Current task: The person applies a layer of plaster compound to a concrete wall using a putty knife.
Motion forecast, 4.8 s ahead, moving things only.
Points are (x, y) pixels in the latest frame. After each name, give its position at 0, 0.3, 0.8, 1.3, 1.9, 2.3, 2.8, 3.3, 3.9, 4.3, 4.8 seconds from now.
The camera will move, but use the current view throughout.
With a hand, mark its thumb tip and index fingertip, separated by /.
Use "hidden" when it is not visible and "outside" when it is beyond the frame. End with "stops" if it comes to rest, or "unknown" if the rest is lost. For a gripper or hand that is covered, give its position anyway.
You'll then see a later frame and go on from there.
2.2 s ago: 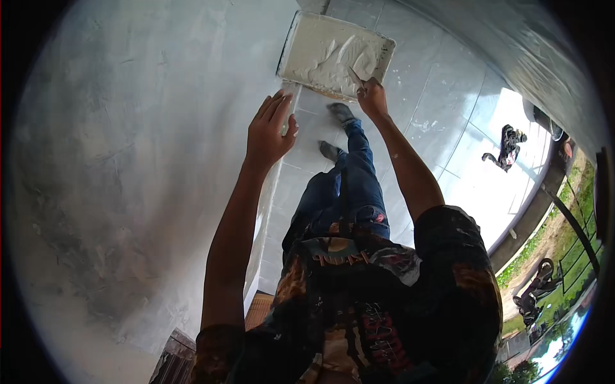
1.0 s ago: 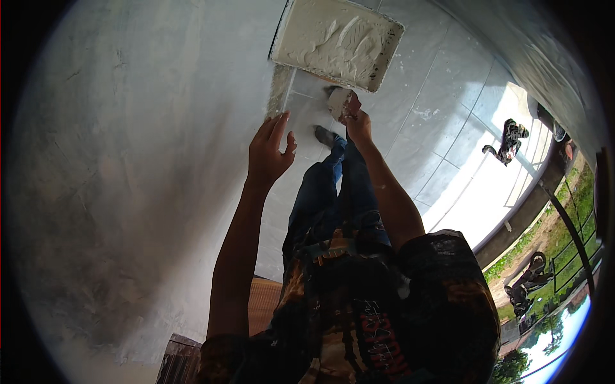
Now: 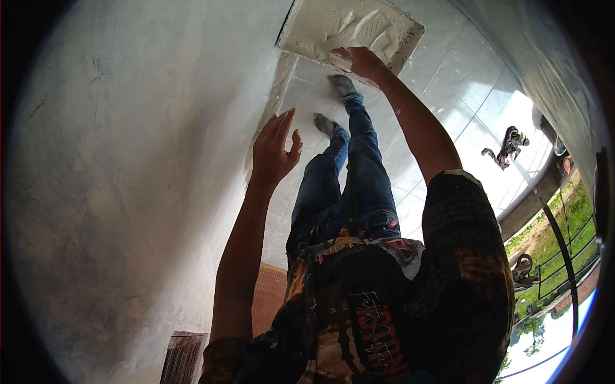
red putty knife: (341, 58) (345, 57) (362, 39) (377, 8) hidden hidden hidden hidden hidden hidden hidden
left hand: (295, 132)/(294, 109) (294, 134)/(293, 111) (294, 132)/(293, 109) (258, 114)/(249, 83) unknown
right hand: (355, 63)/(349, 55) (358, 62)/(352, 55) (365, 50)/(363, 41) (386, 29)/(379, 20) unknown

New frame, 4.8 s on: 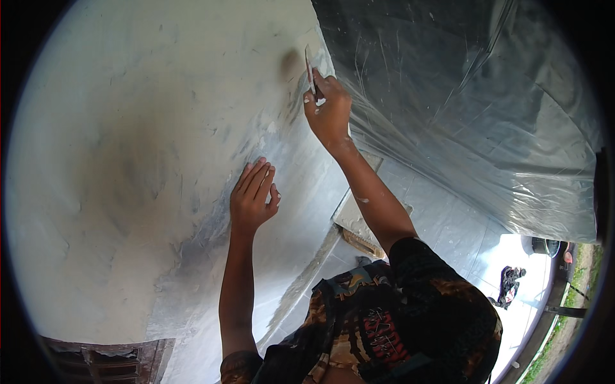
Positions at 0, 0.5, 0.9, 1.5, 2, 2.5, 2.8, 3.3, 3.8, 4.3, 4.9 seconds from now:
red putty knife: (310, 72) (307, 78) (261, 123) (273, 111) (255, 120) (291, 76) (309, 69) (292, 78) (284, 87) (263, 112) (293, 78)
right hand: (308, 98)/(313, 72) (304, 106)/(309, 79) (271, 146)/(271, 116) (282, 129)/(280, 101) (271, 138)/(268, 107) (293, 101)/(296, 74) (305, 95)/(312, 68) (296, 104)/(297, 74) (291, 112)/(292, 83) (275, 137)/(274, 104) (298, 99)/(297, 73)

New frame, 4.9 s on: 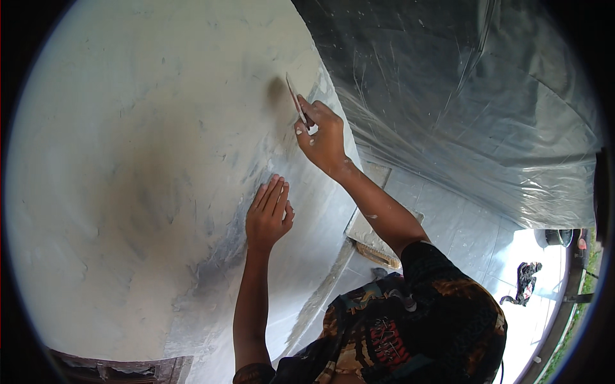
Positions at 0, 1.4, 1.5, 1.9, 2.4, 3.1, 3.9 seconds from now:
red putty knife: (295, 99) (297, 88) (301, 90) (291, 108) (335, 51) (316, 72) (312, 80)
right hand: (302, 119)/(299, 94) (301, 112)/(301, 88) (306, 113)/(306, 88) (305, 130)/(294, 107) (341, 60)/(335, 52) (319, 91)/(319, 72) (310, 108)/(313, 83)

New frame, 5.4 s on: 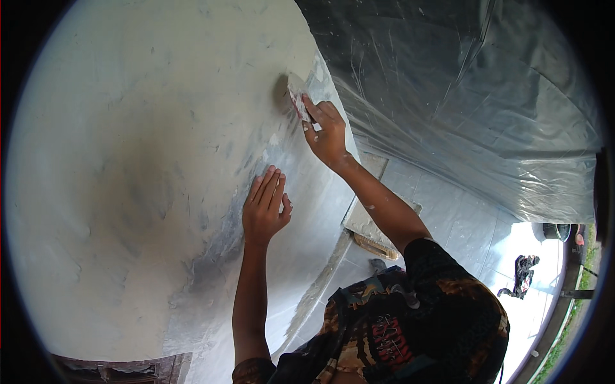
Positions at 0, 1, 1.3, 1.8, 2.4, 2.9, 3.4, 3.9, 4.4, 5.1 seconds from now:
red putty knife: (299, 97) (306, 118) (310, 67) (312, 48) (312, 58) (327, 58) (325, 68) (323, 59) (322, 54) (293, 112)
right hand: (306, 124)/(299, 97) (319, 134)/(309, 110) (320, 89)/(311, 65) (320, 74)/(315, 47) (321, 84)/(317, 58) (329, 80)/(328, 57) (323, 94)/(327, 70) (322, 85)/(325, 62) (321, 79)/(326, 58) (301, 130)/(302, 103)

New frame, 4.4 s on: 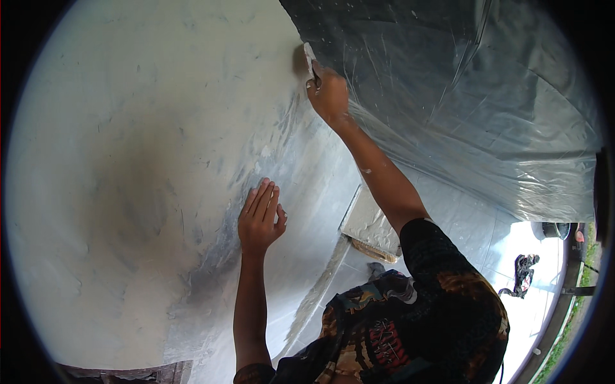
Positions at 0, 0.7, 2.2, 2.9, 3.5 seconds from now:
red putty knife: (310, 62) (283, 123) (311, 87) (277, 142) (299, 111)
right hand: (310, 88)/(314, 66) (291, 141)/(291, 113) (306, 115)/(309, 91) (290, 158)/(287, 130) (301, 139)/(300, 111)

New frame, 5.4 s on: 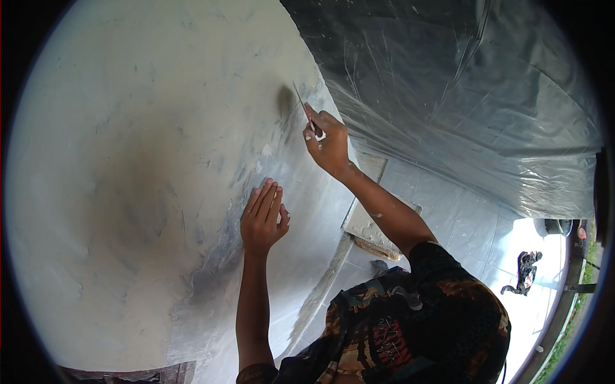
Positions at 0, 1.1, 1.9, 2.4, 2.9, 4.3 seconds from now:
red putty knife: (304, 107) (301, 124) (313, 87) (281, 151) (270, 151) (318, 96)
right hand: (307, 132)/(305, 105) (299, 150)/(299, 122) (314, 107)/(318, 86) (289, 180)/(282, 151) (277, 180)/(273, 150) (314, 116)/(320, 91)

